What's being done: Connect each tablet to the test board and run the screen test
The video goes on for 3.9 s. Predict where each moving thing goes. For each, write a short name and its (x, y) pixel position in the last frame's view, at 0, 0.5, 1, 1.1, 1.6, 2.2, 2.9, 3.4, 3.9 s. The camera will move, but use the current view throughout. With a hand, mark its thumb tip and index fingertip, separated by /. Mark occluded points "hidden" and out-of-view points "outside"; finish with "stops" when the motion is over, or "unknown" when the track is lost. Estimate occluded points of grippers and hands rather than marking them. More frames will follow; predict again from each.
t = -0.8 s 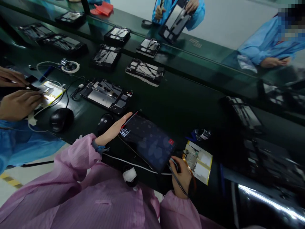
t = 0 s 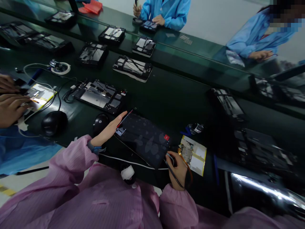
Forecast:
left hand: (120, 117)/(126, 112) (128, 127)/(128, 113) (129, 128)/(130, 114) (128, 127)/(129, 113) (126, 121)/(128, 113) (121, 116)/(127, 112) (126, 122)/(128, 113) (131, 142)/(131, 115) (125, 145)/(131, 120)

